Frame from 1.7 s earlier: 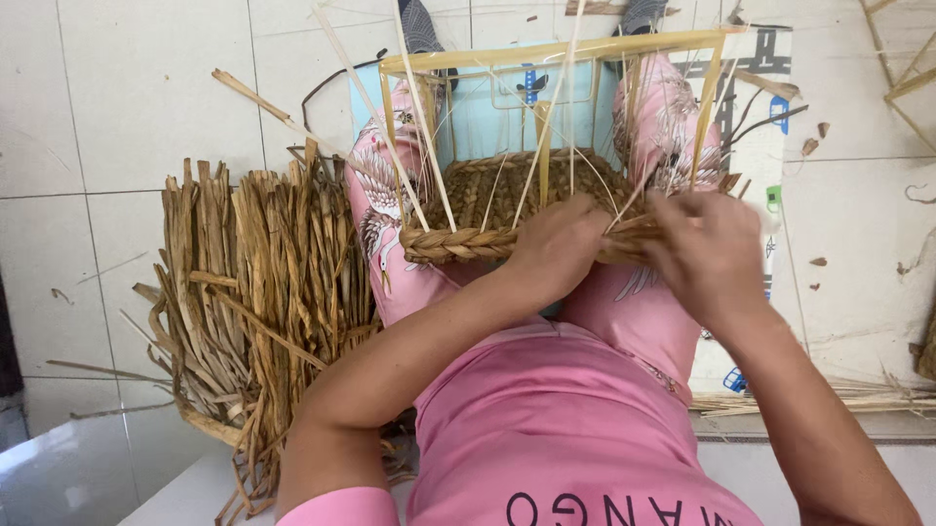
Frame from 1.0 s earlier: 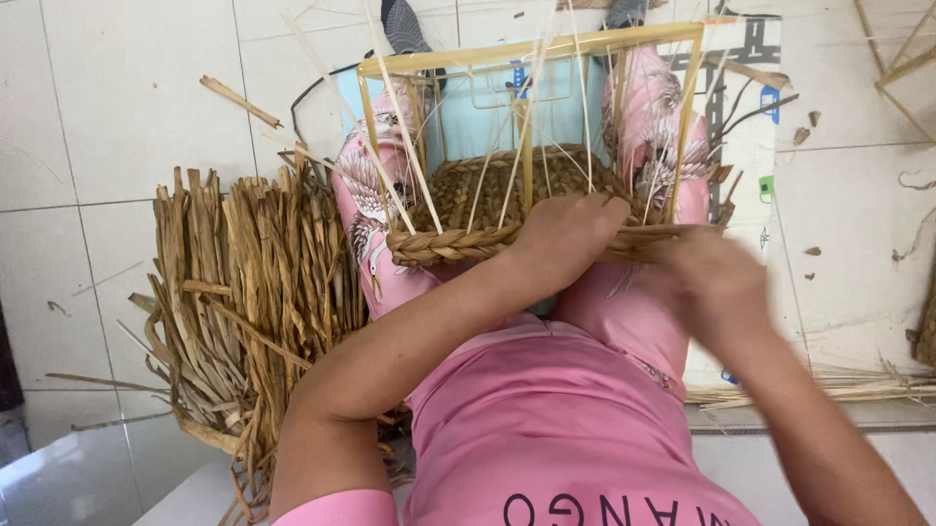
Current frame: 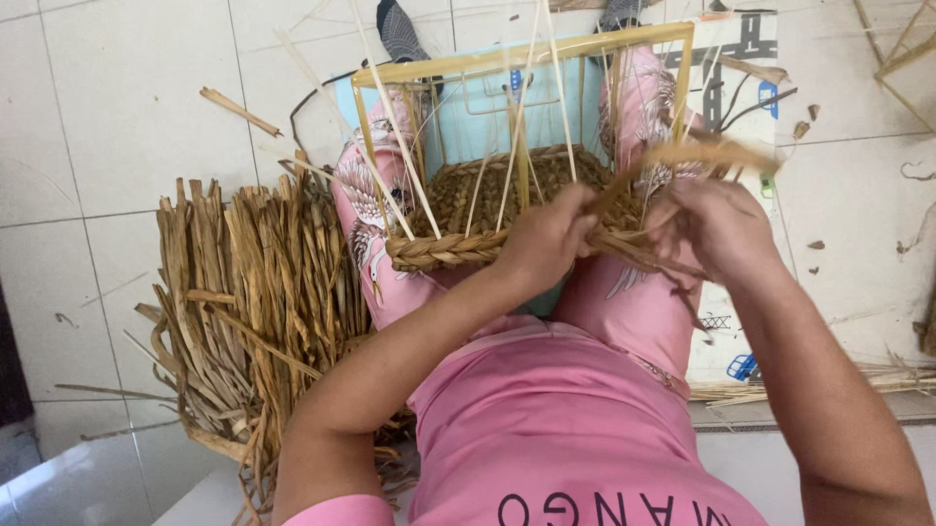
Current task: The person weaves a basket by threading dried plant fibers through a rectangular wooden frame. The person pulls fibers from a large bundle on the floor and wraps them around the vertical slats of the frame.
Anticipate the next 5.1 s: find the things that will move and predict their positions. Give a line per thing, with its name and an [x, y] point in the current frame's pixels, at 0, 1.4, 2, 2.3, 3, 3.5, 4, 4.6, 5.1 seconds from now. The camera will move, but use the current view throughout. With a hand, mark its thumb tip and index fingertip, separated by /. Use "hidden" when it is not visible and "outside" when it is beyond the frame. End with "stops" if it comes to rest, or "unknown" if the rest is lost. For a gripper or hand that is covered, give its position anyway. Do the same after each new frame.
rectangular basket frame with woven base: [524, 158] [522, 155] [529, 158] [532, 156] [558, 148] [555, 145] [546, 149] [550, 149] [530, 148]
dried plant fiber strand: hidden hidden hidden hidden hidden [260, 261] [230, 210] [548, 236] [702, 249]
dried plant fiber strand: [695, 152] [678, 234] [681, 268] [689, 290] [665, 307] stops
left hand: [591, 217]/[596, 208] [641, 242]/[643, 228] [630, 223]/[621, 212] [651, 230]/[643, 230] [488, 174]/[472, 139] [287, 289]/[276, 284] [250, 234]/[255, 241] [427, 233]/[426, 214] [642, 249]/[646, 236]
right hand: [670, 198]/[654, 217] [678, 238]/[674, 220] [663, 227]/[648, 228] [762, 215]/[756, 193] [680, 228]/[698, 229] [699, 225]/[717, 219] [649, 230]/[660, 223] [688, 265]/[673, 254] [697, 262]/[706, 215]

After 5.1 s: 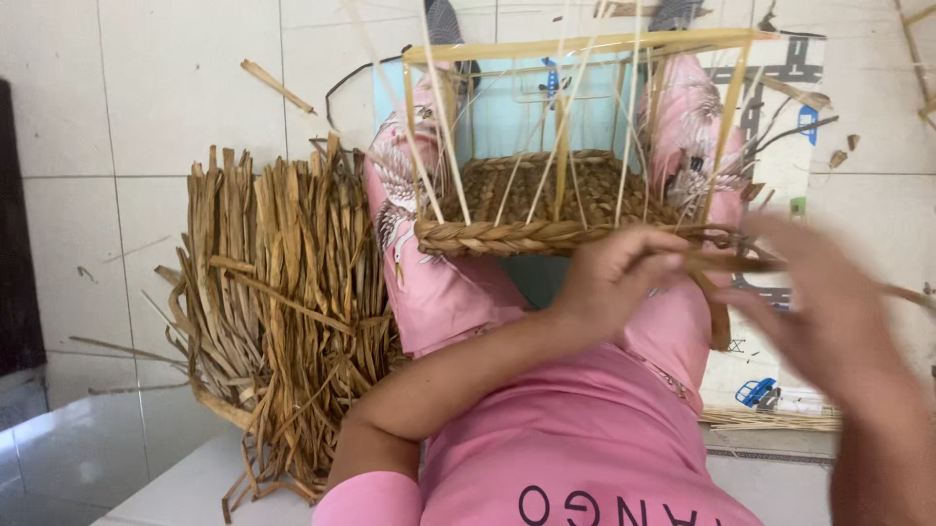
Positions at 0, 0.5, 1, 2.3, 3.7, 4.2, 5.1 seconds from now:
rectangular basket frame with woven base: [570, 149] [560, 154] [560, 158] [550, 159] [532, 155] [584, 198] [645, 158]
dried plant fiber strand: [739, 264] [712, 243] [724, 243] [730, 264] [723, 243] [689, 334] [620, 264]
dried plant fiber strand: [718, 314] [721, 306] [713, 313] [725, 144] hidden [680, 379] [553, 255]
left hand: [675, 260]/[680, 247] [667, 251]/[667, 245] [668, 230]/[672, 206] [673, 226]/[676, 226] [689, 249]/[673, 241] [515, 339]/[520, 329] [442, 221]/[442, 215]
right hand: [732, 278]/[746, 230] [715, 251]/[711, 233] [699, 272]/[712, 258] [708, 197]/[716, 193] [748, 238]/[736, 223] [813, 149]/[793, 159] [814, 182]/[812, 164]

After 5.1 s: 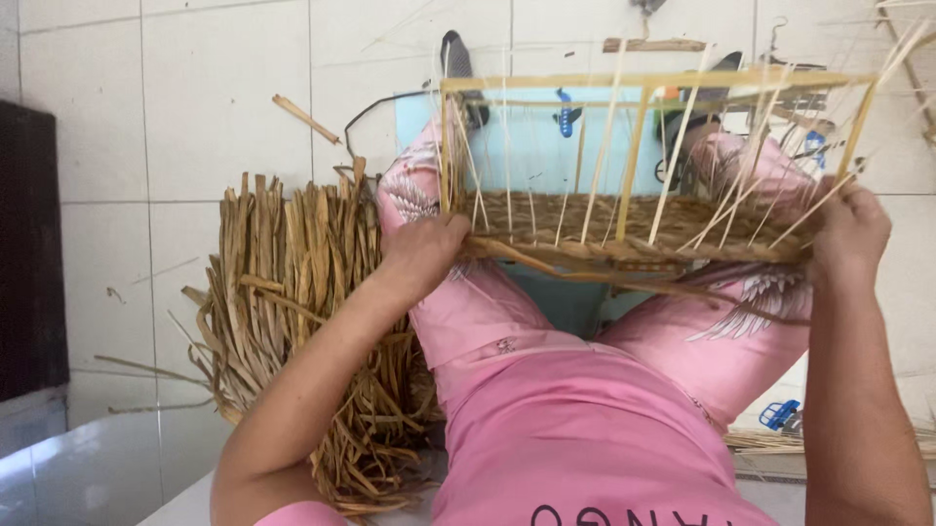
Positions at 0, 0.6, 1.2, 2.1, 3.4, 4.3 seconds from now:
dried plant fiber strand: [629, 281] [663, 225] [648, 185] [584, 245] [652, 256] [669, 309]
left hand: [454, 239]/[454, 233] [475, 235]/[483, 227] [484, 245]/[489, 213] [504, 232]/[499, 218] [506, 247]/[515, 232] [513, 236]/[515, 232]
right hand: [819, 201]/[817, 184] [521, 254]/[517, 246] [518, 224]/[506, 211] [518, 270]/[503, 263] [543, 259]/[552, 256] [558, 264]/[552, 253]

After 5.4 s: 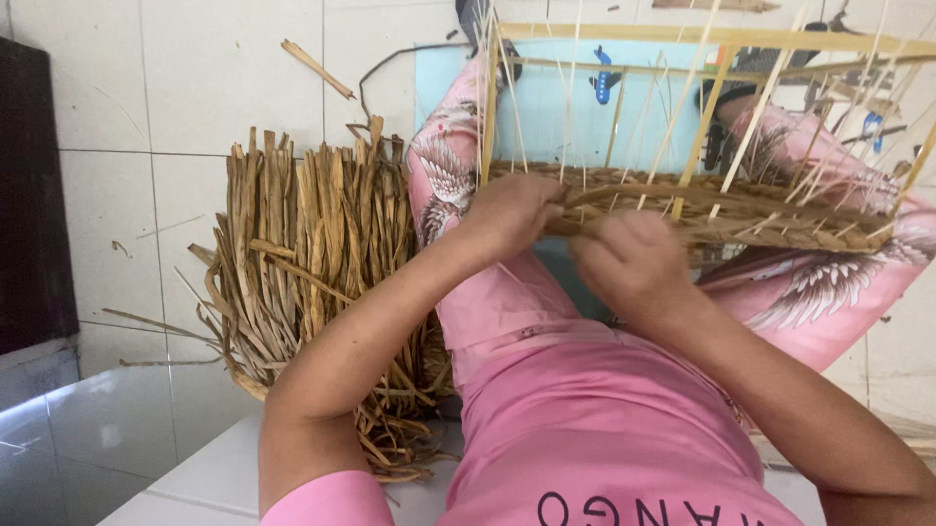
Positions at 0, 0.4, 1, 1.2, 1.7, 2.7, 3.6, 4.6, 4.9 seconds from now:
dried plant fiber strand: [702, 194] [704, 191] [716, 233] [715, 212] [717, 207] [722, 243] [744, 268] [628, 281] [626, 278]
left hand: [560, 209]/[555, 209] [550, 214]/[551, 197] [552, 215]/[550, 210] [548, 221]/[552, 217] [555, 209]/[562, 203] [578, 220]/[579, 210] [577, 218]/[569, 200] [575, 211]/[568, 217] [575, 205]/[575, 193]
right hand: [583, 242]/[582, 235] [543, 239]/[542, 227] [569, 215]/[562, 202] [571, 212]/[567, 183] [619, 231]/[581, 235] [593, 275]/[603, 256] [592, 256]/[588, 238] [639, 237]/[645, 226] [650, 243]/[655, 236]

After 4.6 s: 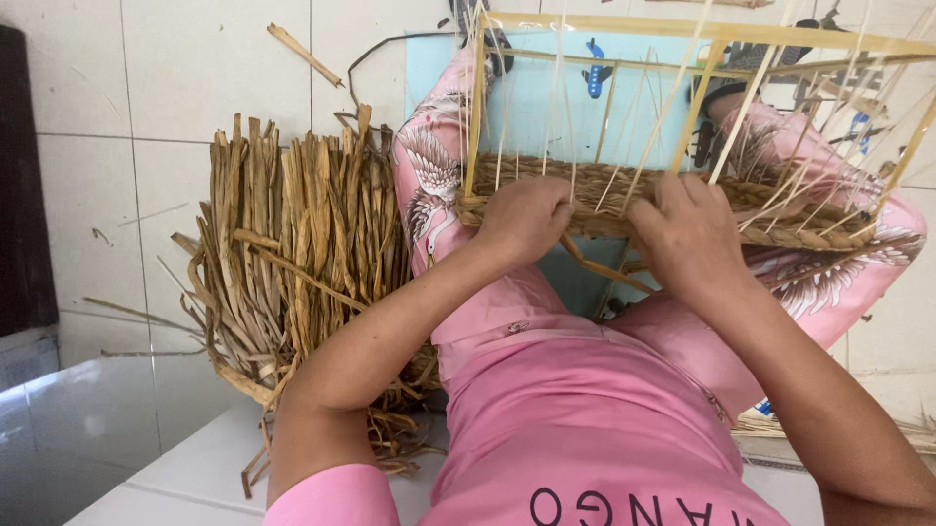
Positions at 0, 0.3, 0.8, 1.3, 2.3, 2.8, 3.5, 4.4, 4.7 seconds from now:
rectangular basket frame with woven base: [676, 140] [677, 139] [673, 145] [676, 143] [673, 136] [657, 143] [660, 144] [665, 138] [665, 138]
dried plant fiber strand: [622, 275] [620, 272] [612, 285] [714, 159] [704, 168] [620, 237] [671, 238] [678, 255] [801, 344]
dried plant fiber strand: hidden hidden hidden hidden hidden hidden hidden [317, 184] [535, 167]
left hand: [569, 205]/[562, 211] [569, 199]/[570, 186] [573, 211]/[581, 212] [582, 217]/[581, 209] [590, 216]/[593, 209] [595, 215]/[597, 210] [593, 199]/[596, 190] [330, 226]/[325, 226] [547, 253]/[549, 240]
right hand: [633, 230]/[639, 220] [644, 237]/[649, 230] [620, 279]/[629, 267] [651, 214]/[659, 216] [698, 217]/[698, 206] [639, 241]/[641, 234] [730, 287]/[727, 271] [655, 274]/[657, 241] [550, 280]/[534, 239]

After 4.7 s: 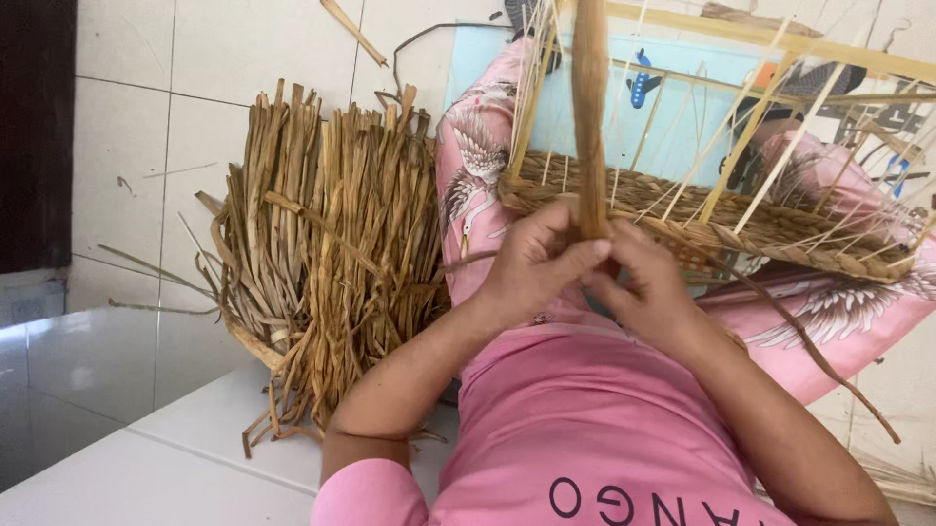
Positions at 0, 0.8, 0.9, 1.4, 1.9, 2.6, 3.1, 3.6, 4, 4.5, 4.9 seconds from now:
dried plant fiber strand: [760, 292] [760, 292] [760, 292] [760, 292] [823, 344] [830, 340] hidden hidden hidden hidden hidden
dried plant fiber strand: [591, 161] [783, 319] [787, 318] [800, 316] [763, 279] [788, 295] [789, 330] [687, 265] [700, 259] [787, 336] [803, 224]
left hand: [592, 247]/[595, 235] [669, 270]/[666, 261] [657, 263]/[655, 259] [618, 224]/[621, 222] [622, 210]/[628, 200] [636, 217]/[639, 209] [644, 218]/[649, 212] [652, 216]/[651, 218] [654, 204]/[643, 208] [651, 205]/[652, 200] [649, 211]/[648, 205]
right hand: [588, 275]/[578, 232] [678, 295]/[689, 256] [663, 286]/[667, 261] [663, 245]/[665, 234] [624, 225]/[642, 222] [674, 226]/[676, 214] [660, 259]/[663, 244] [695, 225]/[698, 206] [721, 246]/[735, 239] [683, 260]/[678, 237] [680, 256]/[674, 237]

